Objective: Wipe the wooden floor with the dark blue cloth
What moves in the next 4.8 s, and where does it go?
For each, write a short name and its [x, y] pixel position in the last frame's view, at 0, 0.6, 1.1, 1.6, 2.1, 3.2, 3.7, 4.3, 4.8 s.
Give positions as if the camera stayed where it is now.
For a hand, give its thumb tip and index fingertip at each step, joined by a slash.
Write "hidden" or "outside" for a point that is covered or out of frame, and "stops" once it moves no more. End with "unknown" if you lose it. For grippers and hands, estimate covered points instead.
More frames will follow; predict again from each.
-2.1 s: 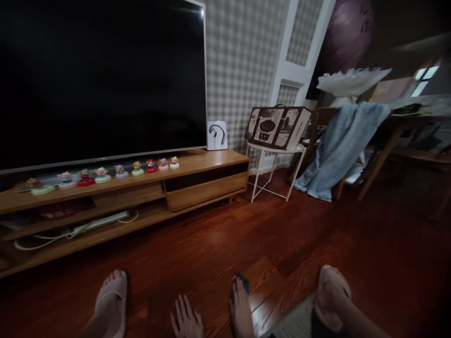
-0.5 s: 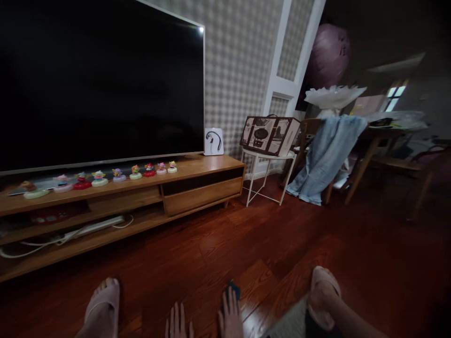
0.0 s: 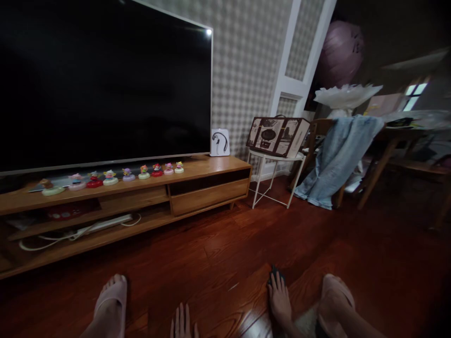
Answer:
dark blue cloth: [275, 278] [250, 283] [212, 319] [269, 283] [231, 298] [284, 289] [218, 311] [249, 278] [197, 306]
right hand: [270, 284]/[271, 274] [247, 294]/[246, 280] outside/[203, 320] [263, 287]/[264, 277] [224, 314]/[223, 295] [276, 291]/[281, 282] [220, 332]/[211, 314] [241, 280]/[245, 269] [228, 300]/[229, 282]

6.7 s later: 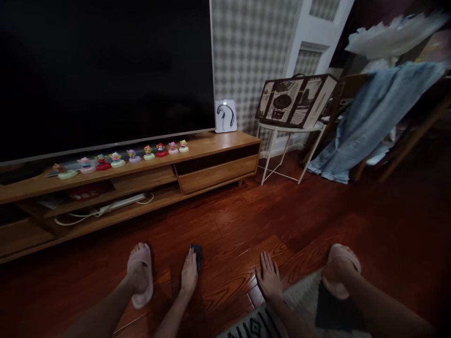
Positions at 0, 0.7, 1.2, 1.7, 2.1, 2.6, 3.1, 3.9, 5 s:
dark blue cloth: [195, 258] [179, 256] [249, 293] [209, 269] [203, 260] [242, 289] [188, 260] [191, 259] [245, 283]
left hand: [189, 269]/[195, 252] [176, 267]/[182, 249] [243, 313]/[256, 294] [211, 280]/[212, 262] [202, 270]/[205, 253] [249, 312]/[250, 286] [191, 262]/[189, 250] [196, 260]/[193, 250] [244, 304]/[248, 277]

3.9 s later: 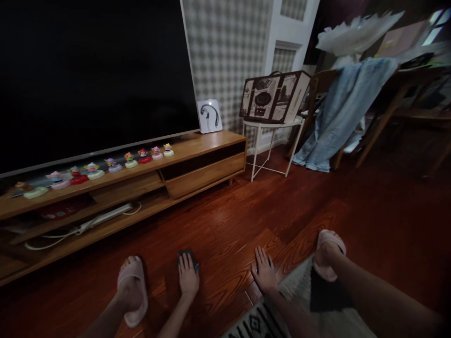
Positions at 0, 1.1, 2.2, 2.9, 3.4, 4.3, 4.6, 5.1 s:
dark blue cloth: [187, 264] [243, 280] [198, 258] [240, 275] [172, 267] [174, 266] [230, 273] [173, 261]
left hand: [193, 265]/[189, 254] [243, 300]/[245, 273] [197, 268]/[200, 251] [247, 295]/[247, 270] [176, 270]/[174, 258] [177, 270]/[174, 256] [236, 291]/[233, 266] [176, 265]/[175, 253]

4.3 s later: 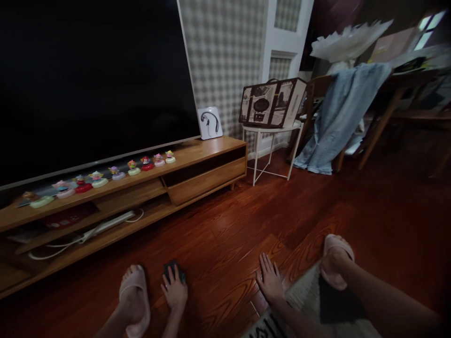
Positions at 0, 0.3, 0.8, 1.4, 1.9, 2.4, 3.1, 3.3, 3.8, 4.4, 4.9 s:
dark blue cloth: [175, 275] [234, 282] [174, 270] [239, 282] [189, 275] [229, 275] [232, 279] [237, 281] [235, 283] [235, 277] [267, 251]
left hand: [179, 279]/[175, 265] [240, 302]/[237, 275] [178, 274]/[176, 262] [240, 302]/[245, 276] [192, 282]/[189, 266] [227, 289]/[233, 267] [235, 299]/[234, 272] [241, 301]/[240, 274] [195, 296]/[195, 279] [200, 299]/[197, 277] [202, 301]/[196, 277]

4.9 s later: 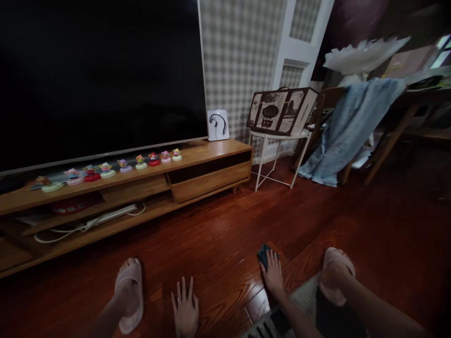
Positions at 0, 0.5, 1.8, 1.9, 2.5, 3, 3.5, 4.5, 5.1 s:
dark blue cloth: [266, 258] [267, 255] [233, 272] [241, 261] [252, 267] [251, 265] [249, 257] [279, 259] [220, 283]
right hand: [263, 262]/[267, 251] [267, 262]/[264, 243] [235, 282]/[225, 261] [246, 269]/[237, 251] [245, 272]/[242, 258] [254, 274]/[244, 254] [255, 264]/[245, 248] [281, 265]/[272, 251] [221, 299]/[207, 286]

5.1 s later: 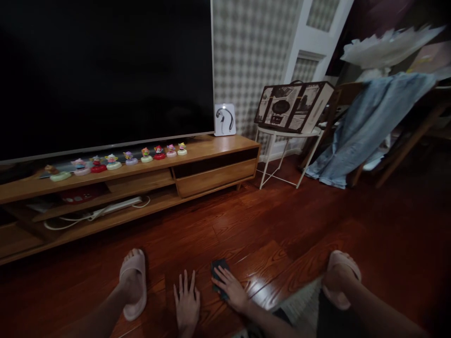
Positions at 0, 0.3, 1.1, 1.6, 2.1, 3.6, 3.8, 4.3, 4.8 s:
dark blue cloth: [221, 278] [274, 255] [247, 259] [224, 279] [220, 280] hidden [265, 255] [274, 249] [240, 265]
left hand: [198, 294]/[196, 272] [198, 293]/[195, 271] [197, 293]/[196, 272] [192, 289]/[193, 272] [210, 297]/[211, 283] [209, 280]/[206, 264] [199, 288]/[196, 272] [205, 294]/[198, 271] [204, 294]/[199, 274]
right hand: [221, 293]/[208, 281] [274, 261]/[265, 250] [252, 271]/[240, 258] [222, 289]/[214, 274] [212, 290]/[209, 275] unknown

